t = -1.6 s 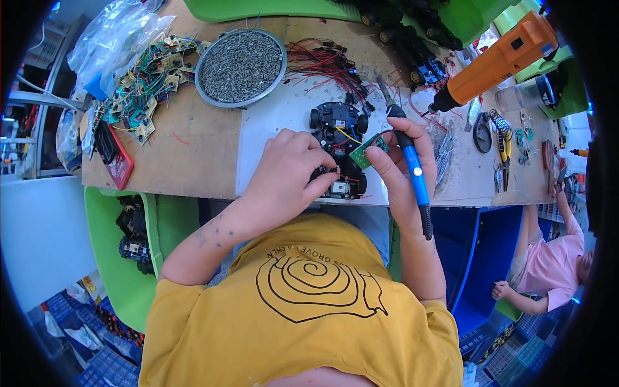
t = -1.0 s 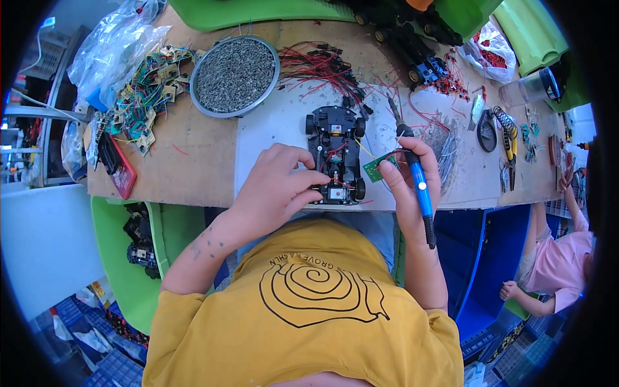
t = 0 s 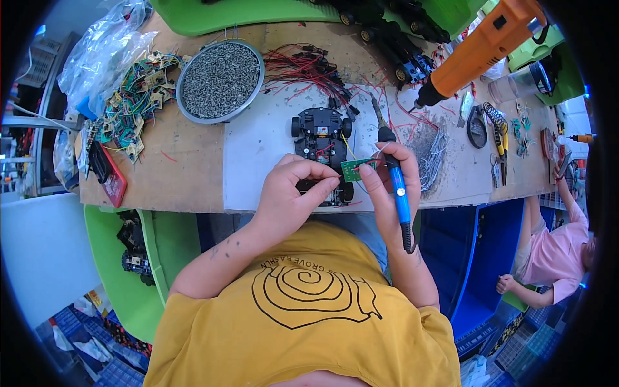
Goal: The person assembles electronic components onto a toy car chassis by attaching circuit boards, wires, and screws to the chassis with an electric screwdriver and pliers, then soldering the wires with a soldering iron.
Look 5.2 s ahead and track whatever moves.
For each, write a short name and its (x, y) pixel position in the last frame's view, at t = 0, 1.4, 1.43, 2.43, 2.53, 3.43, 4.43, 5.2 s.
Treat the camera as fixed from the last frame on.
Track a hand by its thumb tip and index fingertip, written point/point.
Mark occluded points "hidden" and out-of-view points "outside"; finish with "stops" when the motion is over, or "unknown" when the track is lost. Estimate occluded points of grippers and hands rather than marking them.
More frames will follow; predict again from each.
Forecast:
blue soldering iron: (394, 170) (401, 226) (401, 226) (394, 166) (394, 167) (400, 223) (388, 171) (380, 191)
small circuit board with wires: (357, 170) (348, 155) (348, 155) (350, 160) (350, 162) (348, 158) (336, 163) (319, 189)
left hand: (332, 186)/(331, 178) (332, 168)/(329, 168) (332, 168)/(329, 168) (330, 169)/(333, 165) (330, 168)/(333, 164) (329, 164)/(328, 167) (344, 169)/(345, 150) (319, 167)/(314, 162)
right hand: (361, 170)/(378, 147) (380, 222)/(395, 207) (380, 222)/(395, 206) (364, 165)/(376, 142) (363, 165)/(374, 144) (379, 219)/(396, 205) (359, 167)/(369, 152) (344, 200)/(359, 173)

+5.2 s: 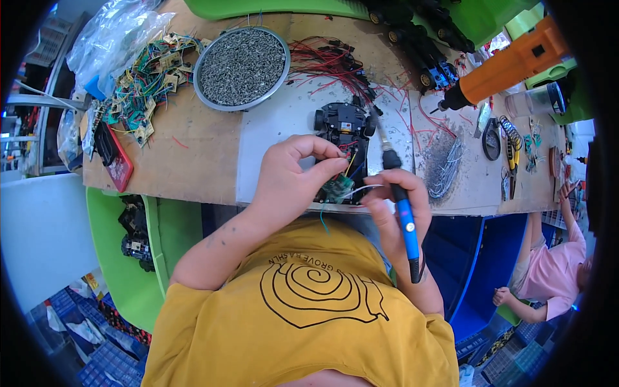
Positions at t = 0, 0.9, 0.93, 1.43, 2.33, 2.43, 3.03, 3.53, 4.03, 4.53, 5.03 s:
blue soldering iron: (399, 195) (390, 171) (391, 174) (419, 222) (385, 202) (399, 197) (467, 193) (425, 211) (416, 216) (410, 213) (424, 212)
right hand: (363, 201)/(380, 175) (371, 163)/(375, 142) (370, 164)/(374, 142) (399, 215)/(411, 197) (361, 190)/(365, 170) (368, 193)/(377, 169) (416, 275)/(468, 168) (390, 210)/(411, 175) (397, 208)/(406, 195) (393, 204)/(402, 190) (409, 205)/(417, 189)

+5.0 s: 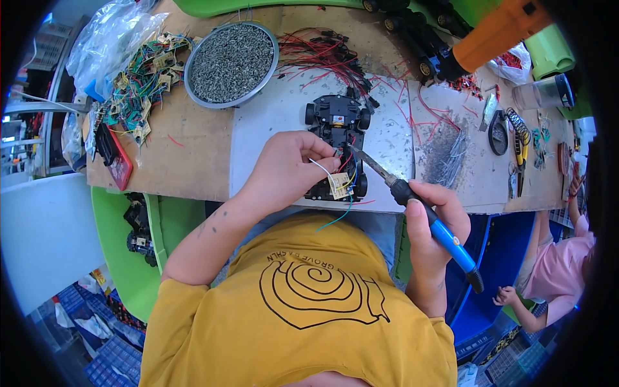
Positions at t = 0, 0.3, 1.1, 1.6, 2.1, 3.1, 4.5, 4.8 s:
blue soldering iron: (421, 211) (415, 209) (400, 210) (380, 210) (332, 192) (332, 174) (415, 183) (413, 182)
small circuit board with wires: (340, 185) (337, 184) (338, 183) (331, 180) hidden hidden (323, 174) (324, 175)
left hand: (335, 165)/(331, 161) (335, 164)/(329, 158) (323, 166)/(318, 164) (318, 160)/(312, 155) (293, 145)/(289, 147) (289, 147)/(287, 142) (329, 138)/(317, 141) (331, 137)/(319, 140)
right hand: (405, 202)/(414, 185) (393, 203)/(405, 185) (378, 200)/(388, 185) (357, 195)/(353, 177) (327, 180)/(325, 169) (322, 166)/(321, 133) (390, 169)/(402, 157) (389, 169)/(400, 159)

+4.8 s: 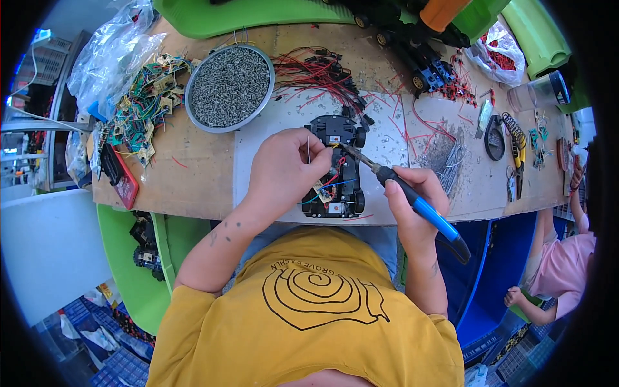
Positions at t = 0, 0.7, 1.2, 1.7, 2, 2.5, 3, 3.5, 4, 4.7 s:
blue soldering iron: (409, 195) (410, 199) (417, 202) (403, 201) (397, 196) (407, 197) (378, 191) (381, 206) (411, 257) (426, 263)
small circuit board with wires: (323, 193) (324, 193) (323, 192) (319, 185) (321, 186) (321, 187) (320, 181) (319, 178) stops
left hand: (329, 155)/(317, 158) (328, 157)/(318, 160) (324, 154)/(314, 152) (320, 149)/(314, 145) (323, 151)/(318, 152) (323, 148)/(315, 149) (281, 160)/(268, 160) (337, 199)/(342, 183) (327, 207)/(327, 201) (332, 207)/(334, 201)
right hand: (385, 184)/(396, 173) (388, 192)/(399, 177) (395, 193)/(405, 179) (381, 190)/(391, 174) (377, 188)/(385, 172) (383, 190)/(396, 171) (361, 182)/(363, 163) (360, 194)/(362, 176) (384, 247)/(398, 231) (406, 251)/(417, 237)

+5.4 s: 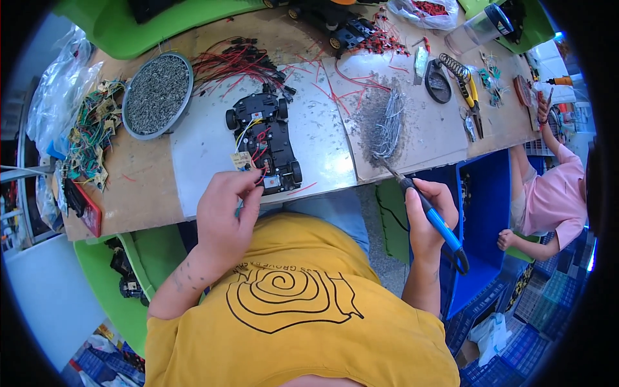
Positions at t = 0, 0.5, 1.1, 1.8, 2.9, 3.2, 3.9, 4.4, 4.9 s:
blue soldering iron: (426, 206) (430, 200) (372, 227) (370, 226) (472, 93) stops
small circuit board with wires: (242, 162) (242, 162) (243, 164) (243, 162) hidden hidden (236, 160) (241, 154) (260, 146)
left hand: (258, 190)/(257, 179) (273, 195)/(265, 182) (267, 195)/(272, 186) (268, 195)/(271, 187) (232, 180)/(235, 170) (237, 181)/(240, 172) (222, 184)/(219, 167) (230, 176)/(226, 150) (257, 170)/(253, 144)
right hand: (409, 191)/(416, 183) (413, 185)/(418, 178) (347, 222)/(356, 208) (344, 224)/(351, 208) (383, 94)/(378, 82) (491, 249)/(445, 269) (255, 153)/(252, 146) (268, 161)/(262, 152) (415, 229)/(375, 217)

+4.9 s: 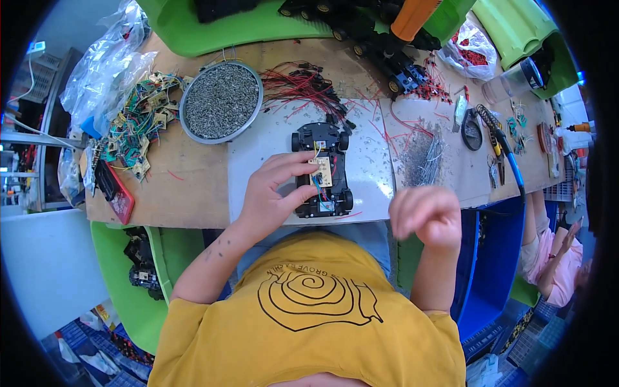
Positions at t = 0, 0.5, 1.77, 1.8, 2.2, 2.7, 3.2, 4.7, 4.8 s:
left hand: (312, 193)/(314, 169) (308, 196)/(310, 173) (314, 197)/(320, 176) (314, 197)/(320, 176) (313, 198)/(320, 175) (309, 199)/(318, 177) (342, 318)/(390, 197) (207, 104)/(200, 102) (207, 103)/(201, 101)
right hand: (449, 264)/(421, 251) (360, 183)/(350, 169) (355, 194)/(348, 185) (355, 194)/(348, 185) (357, 193)/(349, 184) (346, 193)/(343, 175) (334, 190)/(336, 162) (317, 187)/(322, 162) (316, 188)/(323, 161)

